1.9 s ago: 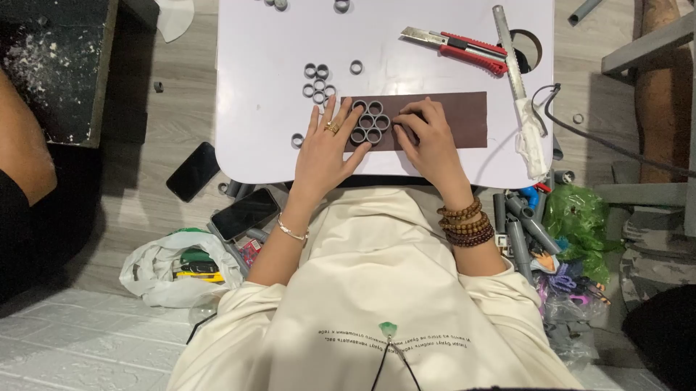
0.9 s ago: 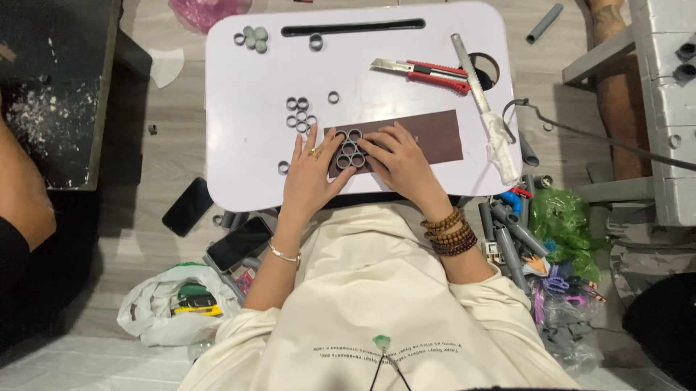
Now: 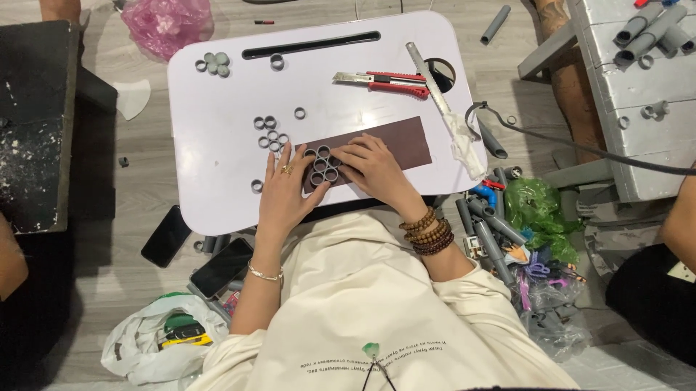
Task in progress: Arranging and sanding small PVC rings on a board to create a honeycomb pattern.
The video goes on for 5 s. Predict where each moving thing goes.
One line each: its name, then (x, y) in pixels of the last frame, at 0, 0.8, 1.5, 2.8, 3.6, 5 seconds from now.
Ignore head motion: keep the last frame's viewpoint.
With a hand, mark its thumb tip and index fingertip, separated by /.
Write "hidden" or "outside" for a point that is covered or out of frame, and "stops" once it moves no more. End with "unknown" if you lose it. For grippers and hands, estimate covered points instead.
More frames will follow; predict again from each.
right hand: (340, 167)/(331, 154) (340, 168)/(334, 158) (339, 169)/(337, 164) (532, 37)/outside (450, 36)/outside (492, 35)/(450, 79)

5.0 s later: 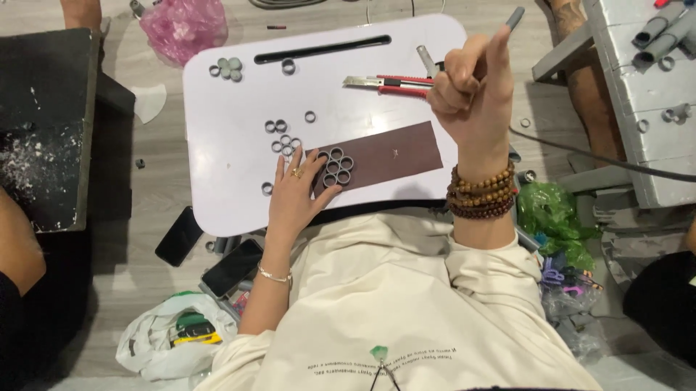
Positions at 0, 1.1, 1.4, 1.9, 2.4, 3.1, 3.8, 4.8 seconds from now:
honeycomb cluster of seven gray PVC rings: (333, 167) (333, 167) (333, 167) (341, 168) (355, 159) (353, 163) (354, 160) (361, 152)
right hand: (506, 39)/(463, 82) (372, 138)/(383, 173) (372, 138)/(383, 173) (339, 180)/(331, 157) (355, 177)/(348, 156) (356, 177)/(345, 159) (358, 173)/(350, 156) (366, 164)/(353, 146)

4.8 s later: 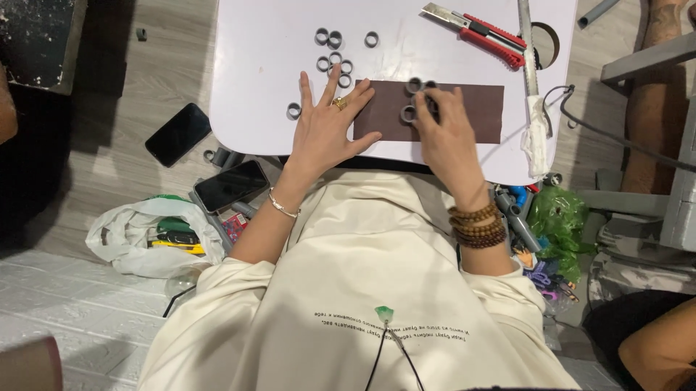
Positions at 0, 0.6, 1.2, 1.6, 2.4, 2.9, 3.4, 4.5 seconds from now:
honeycomb cluster of seven gray PVC rings: (420, 102) (406, 119) (393, 105) (392, 108) (392, 107) (395, 118) (407, 114) (413, 109)
right hand: (420, 117)/(416, 92) (407, 136)/(401, 112) (390, 121)/(389, 97) (388, 124)/(387, 100) (389, 125)/(387, 99) (393, 135)/(391, 111) (403, 132)/(403, 109) (408, 130)/(409, 100)

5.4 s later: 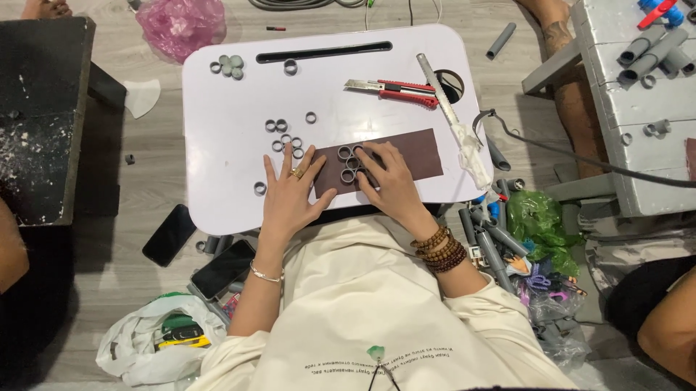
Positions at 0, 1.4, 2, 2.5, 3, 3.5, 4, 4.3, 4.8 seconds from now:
honeycomb cluster of seven gray PVC rings: (353, 164) (350, 173) (357, 164) (353, 164) (375, 156) (373, 154) (396, 148) (393, 153) (376, 153)
right hand: (359, 172)/(354, 149) (339, 188)/(346, 156) (340, 175)/(361, 148) (335, 176)/(361, 151) (354, 161)/(388, 149) (349, 160)/(384, 146) (375, 152)/(407, 142) (374, 157)/(403, 142) (381, 154)/(374, 141)

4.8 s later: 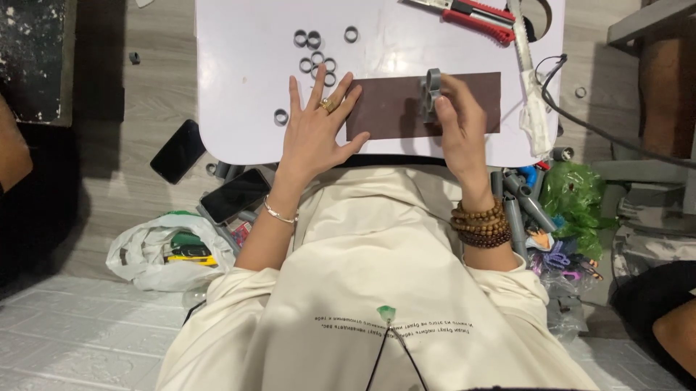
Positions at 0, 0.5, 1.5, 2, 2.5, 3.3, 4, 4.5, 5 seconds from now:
left hand: (369, 133)/(361, 83) (368, 132)/(358, 88) (424, 0)/outside outside outside outside stops
right hand: (440, 97)/(431, 78) (440, 97)/(448, 82) (428, 15)/outside (430, 19)/outside (429, 23)/outside (426, 23)/outside stops

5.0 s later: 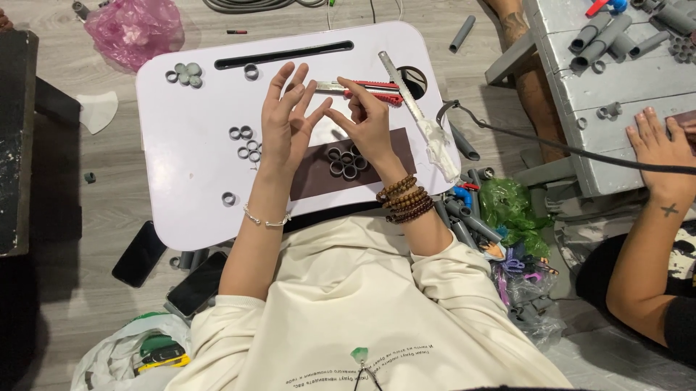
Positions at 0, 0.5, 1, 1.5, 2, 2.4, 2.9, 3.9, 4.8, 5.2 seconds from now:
honeycomb cluster of seven gray PVC rings: (347, 160) (347, 160) (345, 159) (346, 164) (342, 167) (341, 167) (336, 165) stops
left hand: (301, 87)/(294, 67) (300, 88)/(291, 68) (318, 181)/(315, 154) (316, 185)/(312, 162) (315, 184)/(315, 163) (316, 184)/(315, 163) (316, 185)/(309, 159) (312, 194)/(305, 166) stops
right hand: (325, 110)/(338, 78) (326, 110)/(337, 80) (335, 155)/(336, 143) (336, 183)/(334, 153) (337, 179)/(328, 161) (340, 180)/(327, 163) (335, 183)/(336, 149) (327, 184)/(317, 165) stops

